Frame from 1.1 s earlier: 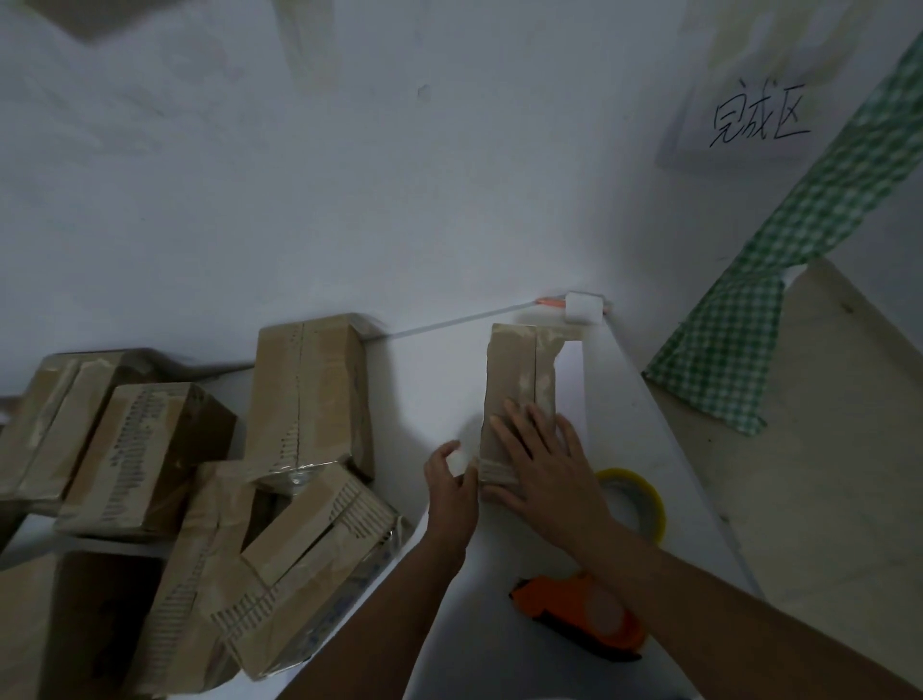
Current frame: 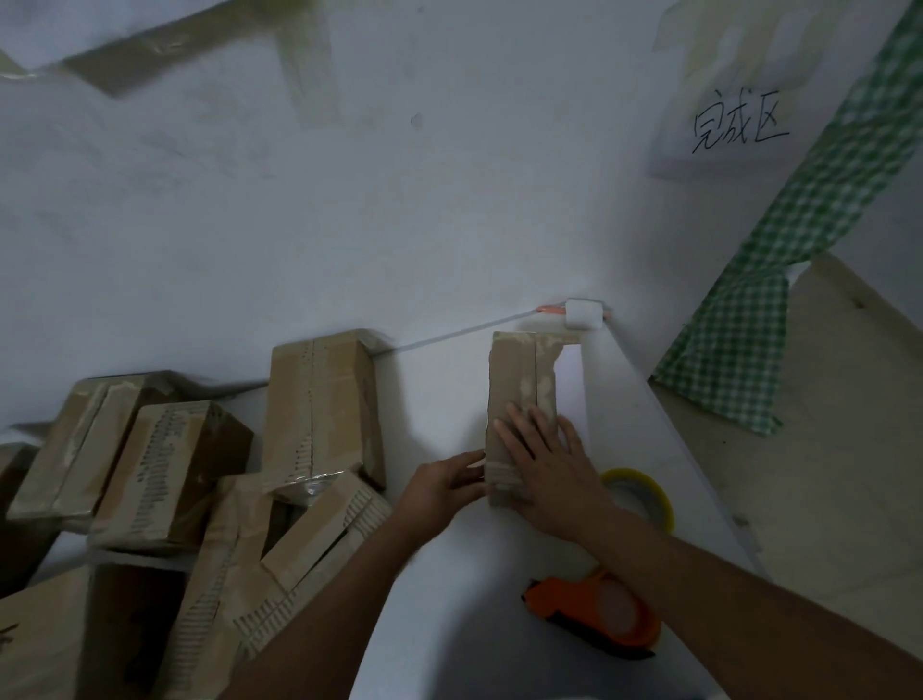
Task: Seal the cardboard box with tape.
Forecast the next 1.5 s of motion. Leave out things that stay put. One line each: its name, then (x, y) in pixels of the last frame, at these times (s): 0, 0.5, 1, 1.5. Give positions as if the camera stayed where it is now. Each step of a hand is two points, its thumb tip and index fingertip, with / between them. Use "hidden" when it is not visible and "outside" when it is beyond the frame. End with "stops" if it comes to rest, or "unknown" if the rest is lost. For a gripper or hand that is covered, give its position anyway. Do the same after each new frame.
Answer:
cardboard box with white label: (529, 414) (517, 405) (498, 392) (476, 349)
left hand: (487, 490)/(492, 449) (483, 431)/(469, 389) (479, 435)/(499, 392) (447, 401)/(462, 345)
right hand: (504, 496)/(504, 422) (524, 441)/(542, 407) (567, 425)/(577, 398) (527, 355)/(536, 334)

